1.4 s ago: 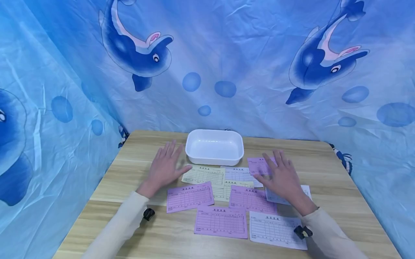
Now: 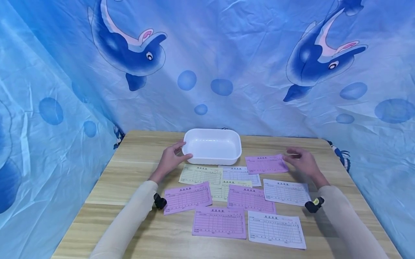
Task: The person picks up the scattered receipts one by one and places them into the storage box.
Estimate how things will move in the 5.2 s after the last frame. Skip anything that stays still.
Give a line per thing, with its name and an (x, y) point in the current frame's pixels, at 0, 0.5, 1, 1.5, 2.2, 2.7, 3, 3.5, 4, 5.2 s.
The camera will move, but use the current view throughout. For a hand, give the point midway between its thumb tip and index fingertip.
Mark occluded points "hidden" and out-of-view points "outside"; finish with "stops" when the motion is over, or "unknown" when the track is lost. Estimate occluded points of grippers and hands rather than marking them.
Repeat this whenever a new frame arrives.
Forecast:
pink receipt: (267, 165) (266, 164) (266, 164) (269, 161) (270, 156) (267, 148) (262, 141) (248, 134) (230, 131) (209, 143)
right hand: (284, 153) (280, 157) (281, 158) (285, 158) (287, 153) (285, 144) (280, 138) (265, 131) (247, 128) (221, 138)

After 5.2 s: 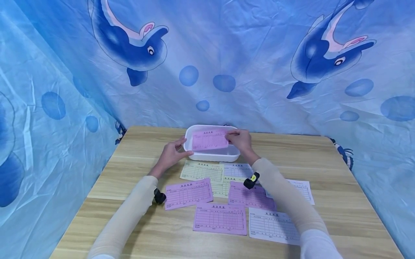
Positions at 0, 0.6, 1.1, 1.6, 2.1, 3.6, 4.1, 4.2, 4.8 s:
white receipt: (298, 191) (298, 191) (298, 191) (298, 191) (298, 191) (298, 191) (286, 188) (285, 189) (282, 187)
right hand: (223, 135) (219, 138) (224, 134) (240, 128) (271, 141) (306, 183) (304, 185) (304, 185) (305, 182)

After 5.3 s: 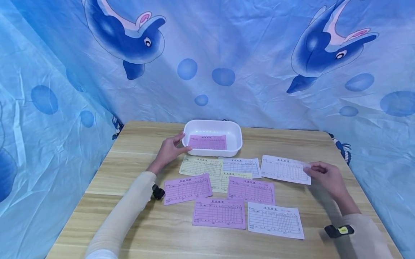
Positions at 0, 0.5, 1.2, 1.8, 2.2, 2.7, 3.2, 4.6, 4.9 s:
white receipt: (286, 170) (284, 155) (265, 137) (241, 127) (228, 126) (214, 128) (209, 135) (208, 142) (208, 142)
right hand: (305, 168) (305, 154) (286, 135) (258, 125) (243, 124) (228, 124) (221, 128) (239, 128) (253, 137)

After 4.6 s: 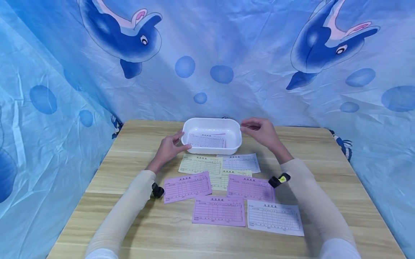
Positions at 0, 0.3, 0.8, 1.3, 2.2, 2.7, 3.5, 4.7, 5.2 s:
white receipt: (274, 217) (274, 217) (274, 217) (274, 217) (274, 217) (275, 216) (274, 212) (259, 169) (248, 151)
right hand: (238, 126) (252, 135) (272, 157) (285, 178) (293, 201) (291, 205) (291, 208) (280, 165) (268, 146)

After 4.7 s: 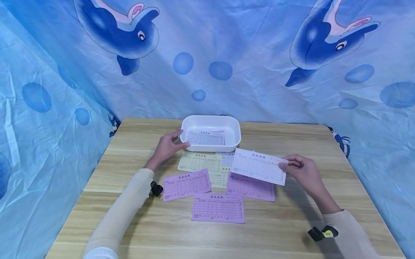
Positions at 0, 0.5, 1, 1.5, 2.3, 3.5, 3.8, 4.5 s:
white receipt: (259, 167) (248, 148) (234, 132) (224, 119) (209, 130) (206, 137) stops
right hand: (279, 163) (267, 144) (252, 126) (241, 113) (221, 121) (219, 119) (225, 117) (240, 144)

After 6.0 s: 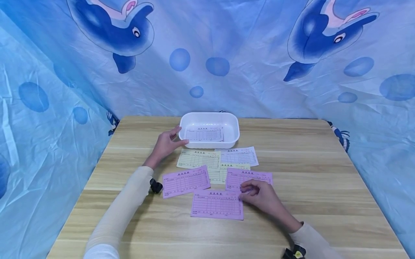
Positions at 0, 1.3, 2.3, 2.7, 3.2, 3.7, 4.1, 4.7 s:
pink receipt: (217, 204) (218, 200) (224, 189) (225, 179) (225, 153) (220, 130) (214, 119) (209, 120)
right hand: (237, 195) (235, 196) (240, 180) (241, 167) (242, 143) (236, 121) (228, 110) (221, 113)

